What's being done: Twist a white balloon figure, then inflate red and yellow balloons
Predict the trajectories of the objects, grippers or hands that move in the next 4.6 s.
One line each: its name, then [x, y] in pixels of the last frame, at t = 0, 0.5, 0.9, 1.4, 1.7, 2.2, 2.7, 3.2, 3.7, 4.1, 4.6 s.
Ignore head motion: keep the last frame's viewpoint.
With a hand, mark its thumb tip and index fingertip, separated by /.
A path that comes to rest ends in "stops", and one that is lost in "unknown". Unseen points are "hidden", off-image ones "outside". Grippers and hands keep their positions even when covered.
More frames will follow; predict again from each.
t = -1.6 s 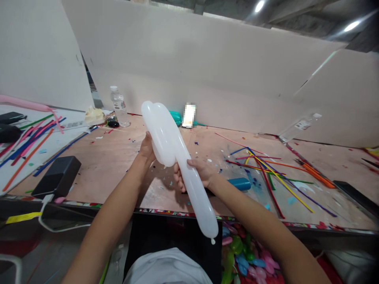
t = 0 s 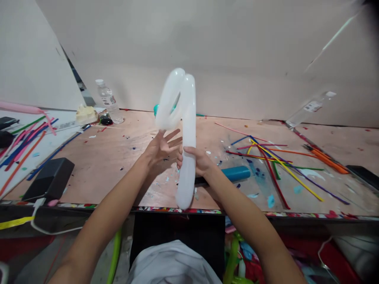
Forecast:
white twisted balloon: [184, 122] [255, 98] [246, 106] [242, 109] [252, 103] [271, 102] [255, 108] [259, 105] [258, 103] [240, 107] [227, 111]
left hand: [163, 129]/[175, 126] [186, 159]/[183, 150] [185, 159]/[185, 150] [183, 158]/[185, 153] [187, 161]/[184, 149] [185, 158]/[184, 156] [186, 163]/[188, 164] [188, 163]/[188, 160] [185, 154]/[182, 145] [195, 165]/[193, 164] [197, 157]/[189, 152]
right hand: [184, 147]/[182, 153] [192, 133]/[194, 135] [196, 133]/[197, 137] [194, 135]/[195, 139] [200, 132]/[202, 134] [207, 130]/[206, 132] [206, 134]/[207, 137] [205, 133]/[206, 138] [198, 133]/[201, 134] [195, 136]/[198, 135] [197, 132]/[199, 131]

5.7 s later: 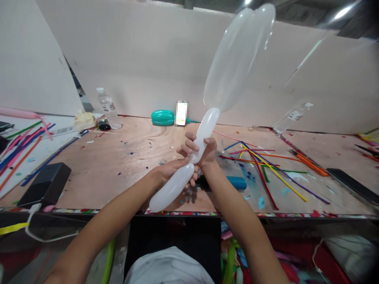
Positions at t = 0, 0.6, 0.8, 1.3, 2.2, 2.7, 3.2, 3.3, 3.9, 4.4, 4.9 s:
white twisted balloon: [216, 103] [236, 100] [205, 122] [209, 117] [242, 108] [224, 117] [208, 130] [211, 138] [194, 146] [188, 155] [201, 125]
left hand: [190, 155]/[196, 171] [187, 142]/[185, 149] [180, 135]/[188, 150] [191, 144]/[192, 149] [184, 152]/[187, 143] [188, 149]/[187, 148] [179, 149]/[174, 142] [177, 152]/[172, 143] [177, 157]/[175, 140] [172, 165]/[182, 132] [175, 141]/[179, 125]
right hand: [206, 139]/[197, 139] [190, 135]/[195, 132] [194, 132]/[194, 130] [190, 135]/[194, 131] [198, 134]/[200, 130] [201, 134]/[200, 129] [223, 127]/[217, 128] [226, 126]/[227, 126] [212, 151]/[205, 147] [207, 160]/[200, 155] [232, 122]/[206, 132]

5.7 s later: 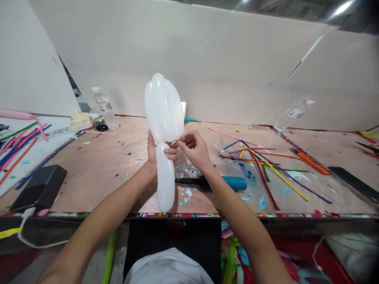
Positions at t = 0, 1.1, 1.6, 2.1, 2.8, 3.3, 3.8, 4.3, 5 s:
white twisted balloon: [164, 126] [179, 136] [181, 135] [177, 130] [170, 138] [172, 136] [171, 135] [172, 136] [175, 124]
left hand: [151, 130]/[177, 134] [163, 136]/[183, 145] [166, 137]/[170, 138] [177, 141]/[173, 136] unknown
right hand: [178, 143]/[183, 138] [185, 140]/[180, 138] [178, 145]/[180, 139] [179, 143]/[182, 138] [181, 146]/[181, 148] [182, 145]/[182, 146] [184, 142]/[182, 142] [182, 141]/[182, 141] [179, 146]/[177, 145]

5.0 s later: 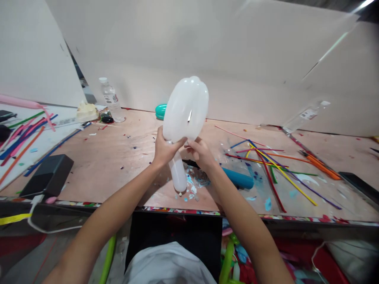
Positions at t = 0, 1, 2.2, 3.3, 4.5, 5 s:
white twisted balloon: [184, 118] [184, 123] [174, 129] [175, 127] [180, 125] [176, 120]
left hand: [185, 138]/[172, 129] [184, 135]/[178, 132] [175, 129]/[181, 137] [177, 130]/[184, 137] [178, 129]/[188, 138] [183, 133]/[188, 140]
right hand: [187, 142]/[185, 140] [189, 135]/[192, 135] [187, 142]/[186, 141] [184, 146]/[183, 149] [186, 146]/[185, 146] [184, 149]/[180, 147]

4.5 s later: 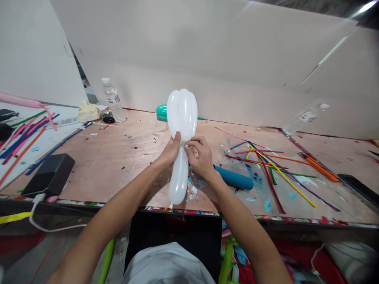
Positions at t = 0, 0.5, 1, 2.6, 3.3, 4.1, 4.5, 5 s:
white twisted balloon: [182, 126] [178, 121] [176, 123] [177, 120] [173, 106] [160, 113] [182, 110] [184, 106]
right hand: [188, 146]/[186, 146] [186, 149]/[182, 147] [189, 145]/[188, 145] [196, 141]/[196, 142] [189, 149]/[186, 147] [192, 139]/[190, 139] [196, 137]/[195, 138] [197, 136]/[196, 135]

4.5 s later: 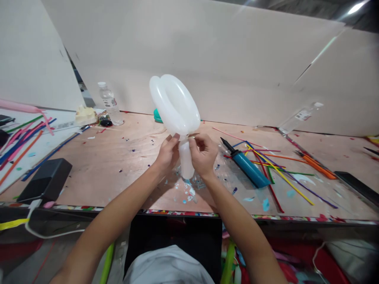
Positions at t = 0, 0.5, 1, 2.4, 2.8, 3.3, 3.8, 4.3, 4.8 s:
white twisted balloon: [176, 112] [179, 109] [189, 104] [184, 102] [178, 108] [185, 95] [164, 95] [174, 117] [180, 108]
left hand: [181, 133]/[185, 132] [180, 133]/[175, 138] [190, 142]/[192, 132] [189, 137]/[187, 127] [177, 129]/[186, 129] [170, 128]/[183, 129] [178, 136]/[190, 144] [173, 131]/[190, 142] [186, 141]/[189, 134]
right hand: [191, 139]/[190, 140] [193, 138]/[192, 137] [192, 139]/[189, 137] [187, 143]/[183, 144] [187, 142]/[185, 142] [190, 141]/[190, 141] [188, 139]/[188, 141] [187, 139]/[188, 141] [193, 136]/[192, 139]

